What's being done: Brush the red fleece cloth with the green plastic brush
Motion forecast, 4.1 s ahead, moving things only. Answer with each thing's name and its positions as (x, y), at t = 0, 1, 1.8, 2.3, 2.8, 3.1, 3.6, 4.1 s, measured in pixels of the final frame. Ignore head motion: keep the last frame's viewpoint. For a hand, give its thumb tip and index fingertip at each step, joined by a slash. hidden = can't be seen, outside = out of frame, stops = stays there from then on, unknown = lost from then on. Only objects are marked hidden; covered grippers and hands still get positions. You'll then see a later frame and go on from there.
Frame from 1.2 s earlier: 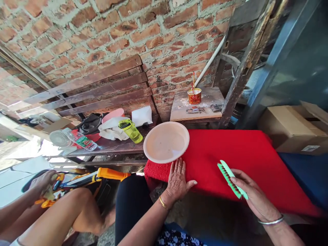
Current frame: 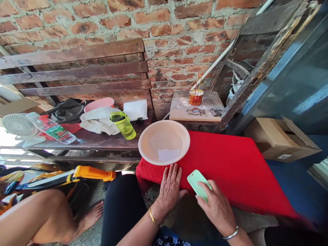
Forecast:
green plastic brush: (200, 185) (291, 204) (294, 204) (302, 216) (243, 196) (325, 219) (229, 176) (246, 176)
left hand: (187, 189)/(182, 168) (188, 172)/(190, 164) (185, 168)/(189, 163) stops
right hand: (202, 193)/(199, 183) (273, 202)/(274, 197) (282, 208)/(284, 200) (291, 219)/(292, 210) (249, 208)/(244, 197) (305, 215)/(305, 207) (234, 187)/(230, 177) (245, 187)/(243, 177)

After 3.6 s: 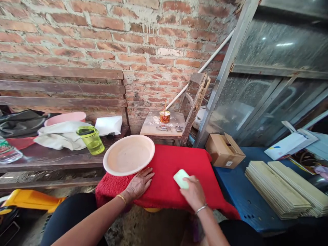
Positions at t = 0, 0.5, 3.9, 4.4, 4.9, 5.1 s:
green plastic brush: (183, 180) (195, 179) (177, 163) (181, 159) (185, 154) (186, 153)
right hand: (186, 189)/(184, 182) (193, 188)/(194, 180) (178, 169)/(178, 165) unknown

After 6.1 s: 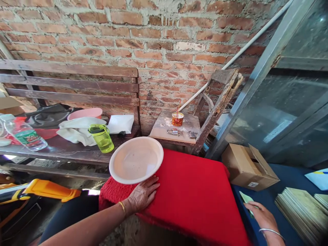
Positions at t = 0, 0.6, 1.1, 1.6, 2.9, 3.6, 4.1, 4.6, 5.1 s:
green plastic brush: (213, 173) (244, 197) (242, 189) (188, 180) (250, 191) (235, 190) (217, 190) (255, 218) (265, 224)

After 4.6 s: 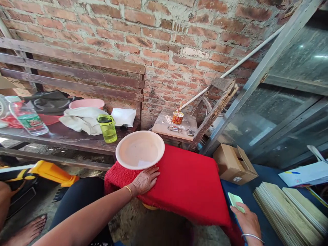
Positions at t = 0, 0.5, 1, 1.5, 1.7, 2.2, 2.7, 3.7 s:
green plastic brush: (237, 203) (244, 206) (240, 205) (174, 165) (175, 163) (188, 164) (207, 169) (228, 182)
right hand: (234, 203)/(235, 205) (239, 207)/(242, 208) (233, 204)/(235, 206) (172, 172)/(173, 167) (175, 170)/(176, 165) (186, 170)/(188, 166) (201, 173)/(203, 170) (220, 184)/(222, 183)

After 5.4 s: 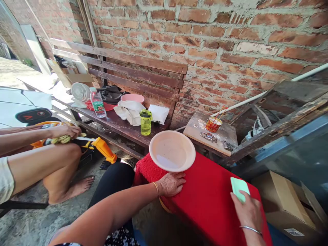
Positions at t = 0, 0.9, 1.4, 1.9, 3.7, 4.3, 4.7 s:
green plastic brush: hidden (210, 165) (261, 192) (275, 213) hidden (209, 201) (195, 192)
left hand: (183, 187)/(187, 183) (182, 187)/(186, 183) (182, 186)/(186, 183) (181, 185)/(186, 183) (174, 187)/(180, 183) (169, 191)/(174, 186) (167, 190)/(172, 189)

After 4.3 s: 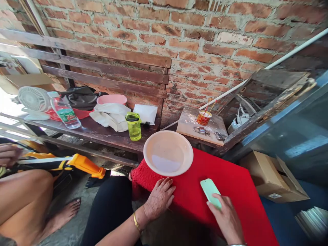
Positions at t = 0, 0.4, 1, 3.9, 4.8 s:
green plastic brush: (212, 193) (198, 188) (212, 186) outside outside
left hand: (172, 195)/(176, 188) (170, 194)/(175, 192) (170, 195)/(177, 194) (169, 186)/(174, 184) (169, 187)/(174, 185)
right hand: (210, 201)/(211, 195) (197, 197)/(198, 192) (207, 190)/(210, 187) outside outside

